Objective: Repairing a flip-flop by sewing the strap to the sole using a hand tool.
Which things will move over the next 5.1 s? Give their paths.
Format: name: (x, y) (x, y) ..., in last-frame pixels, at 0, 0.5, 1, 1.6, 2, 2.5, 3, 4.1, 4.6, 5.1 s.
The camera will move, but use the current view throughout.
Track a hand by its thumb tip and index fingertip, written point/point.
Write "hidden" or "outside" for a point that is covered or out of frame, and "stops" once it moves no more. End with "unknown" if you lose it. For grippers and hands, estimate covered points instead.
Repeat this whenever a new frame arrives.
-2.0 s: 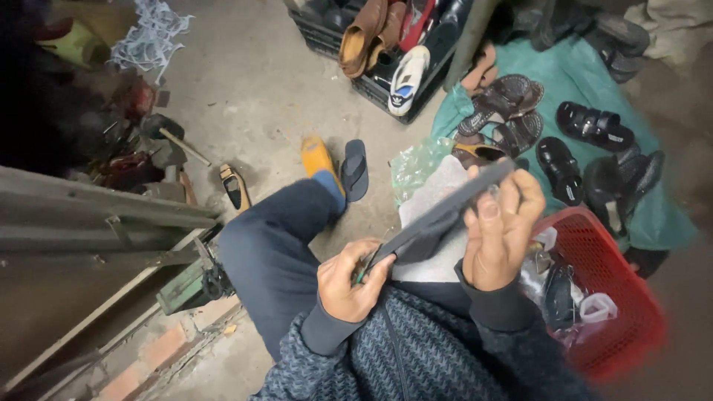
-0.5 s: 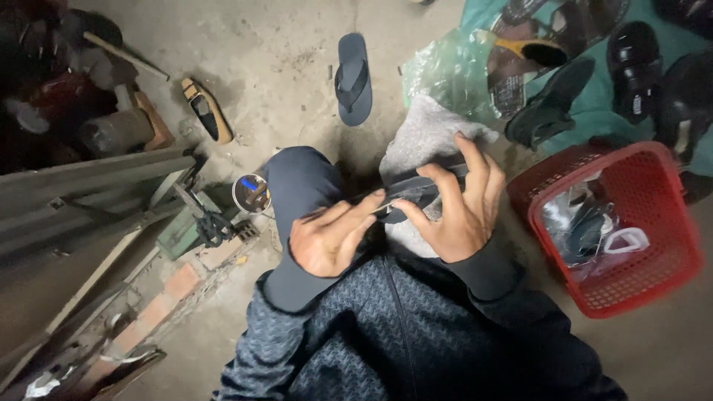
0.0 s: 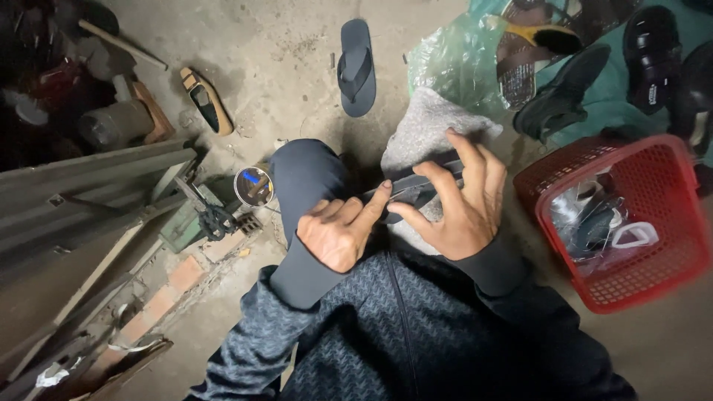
dark grey flip-flop: (410, 190) (411, 191) (403, 196) (399, 194) (403, 194) (397, 193) (409, 189) (395, 199) (393, 199) (405, 193)
left hand: (369, 214)/(390, 187) (364, 214)/(394, 180) (347, 238)/(376, 205) (361, 227)/(381, 202) (363, 228)/(387, 195) (354, 233)/(376, 203) (371, 217)/(388, 196) (342, 240)/(359, 210) (363, 228)/(379, 200) (365, 221)/(387, 189)
right hand: (391, 201)/(417, 169) (401, 196)/(414, 180) (401, 198)/(417, 181) (398, 201)/(414, 175) (397, 200)/(416, 185) (397, 198)/(414, 177) (395, 197)/(414, 172) (399, 199)/(412, 179) (411, 197)/(409, 180) (411, 194)/(412, 181)

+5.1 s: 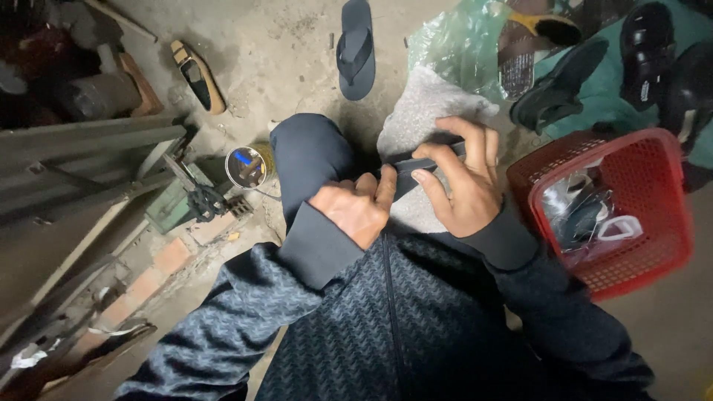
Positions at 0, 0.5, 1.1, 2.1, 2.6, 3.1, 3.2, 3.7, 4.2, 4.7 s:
dark grey flip-flop: (410, 169) (410, 167) (409, 173) (421, 160) (399, 169) (453, 178) (472, 184) (469, 178) (469, 175) (465, 174)
small green-handled knife: hidden hidden hidden hidden (352, 170) (396, 170) (406, 164) (417, 150) (408, 157) (431, 166)
left hand: (367, 197)/(392, 165) (368, 193)/(390, 166) (356, 199)/(378, 174) (370, 174)/(407, 146) (372, 197)/(356, 155) (417, 189)/(409, 162) (433, 182)/(422, 159) (433, 161)/(431, 152) (412, 165)/(416, 159) (418, 188)/(432, 166)
right hand: (416, 171)/(418, 158) (408, 173)/(418, 156) (408, 176)/(416, 153) (411, 164)/(421, 145) (411, 159)/(419, 129) (476, 122)/(499, 77) (475, 123)/(492, 83) (480, 125)/(497, 87) (479, 123)/(497, 88) (482, 120)/(502, 88)

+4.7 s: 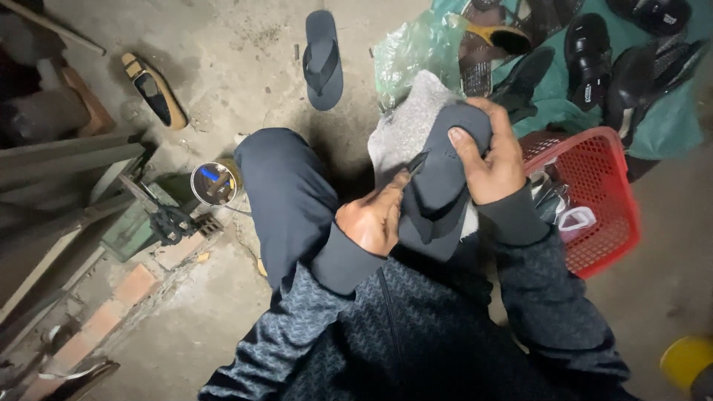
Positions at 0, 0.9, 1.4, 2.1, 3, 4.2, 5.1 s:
dark grey flip-flop: (441, 180) (435, 170) (442, 168) (442, 183) (443, 177) (448, 186) (446, 164)
small green-handled knife: (409, 175) (403, 159) (412, 155) (410, 182) (409, 172) (417, 181) (418, 155)
left hand: (398, 197)/(409, 175) (398, 178)/(411, 155) (409, 166)/(418, 150) (399, 198)/(407, 184) (398, 179)/(412, 176) (402, 200)/(419, 184) (405, 168)/(425, 159)
right hand: (454, 128)/(470, 97) (450, 119)/(462, 92) (451, 118)/(468, 88) (455, 129)/(475, 100) (465, 125)/(476, 91) (473, 133)/(487, 102) (469, 116)/(485, 81)

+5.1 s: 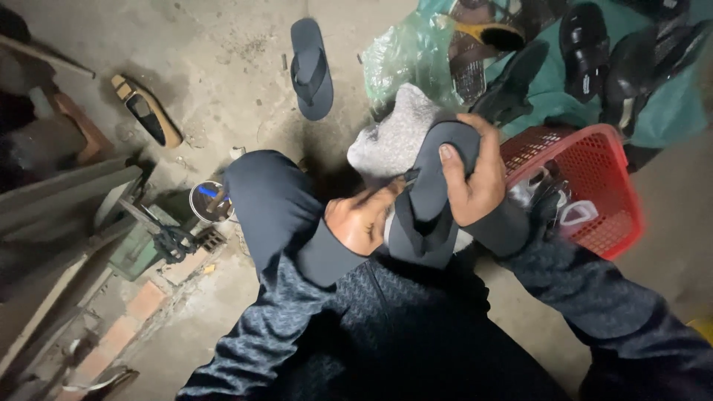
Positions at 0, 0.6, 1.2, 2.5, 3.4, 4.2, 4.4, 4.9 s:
dark grey flip-flop: (432, 192) (437, 197) (401, 204) (353, 201) (329, 200) (323, 222) (320, 233) (321, 236)
small green-handled knife: (403, 185) (317, 242) (319, 269) (251, 292) (173, 290) (217, 275) (214, 273) (229, 264)
left hand: (391, 199)/(411, 188) (312, 253)/(316, 247) (342, 262)/(325, 223) (279, 274)/(284, 233) (199, 250)/(190, 226) (231, 244)/(228, 211) (233, 247)/(228, 212) (243, 236)/(256, 236)
right hand: (452, 144)/(467, 108) (475, 146)/(500, 115) (458, 180)/(491, 150) (394, 190)/(386, 170) (407, 193)/(408, 165) (381, 233)/(387, 195) (377, 247)/(381, 217) (366, 265)/(358, 278)

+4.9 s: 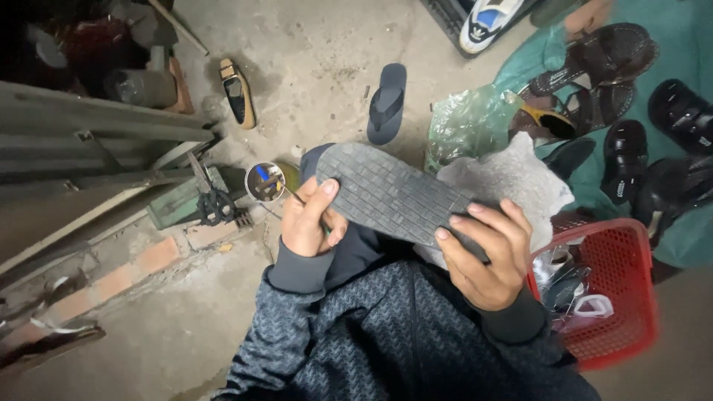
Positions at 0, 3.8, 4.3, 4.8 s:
left hand: (325, 188)/(336, 191) (244, 194)/(246, 196) (268, 186)/(267, 185) (260, 180)/(256, 179)

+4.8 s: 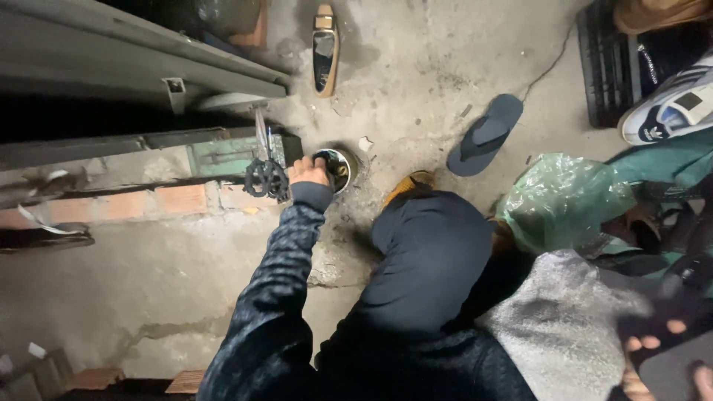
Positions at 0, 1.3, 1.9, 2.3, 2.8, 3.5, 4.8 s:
dark grey flip-flop: hidden (662, 365) (679, 395) (678, 391) (687, 391) (701, 392) (677, 364)
wooden-handled awl tool: hidden (569, 386) outside outside outside (609, 400) (669, 381)
left hand: (324, 172)/(319, 168) outside/(544, 397) outside/(581, 390) outside outside outside outside/(651, 387)

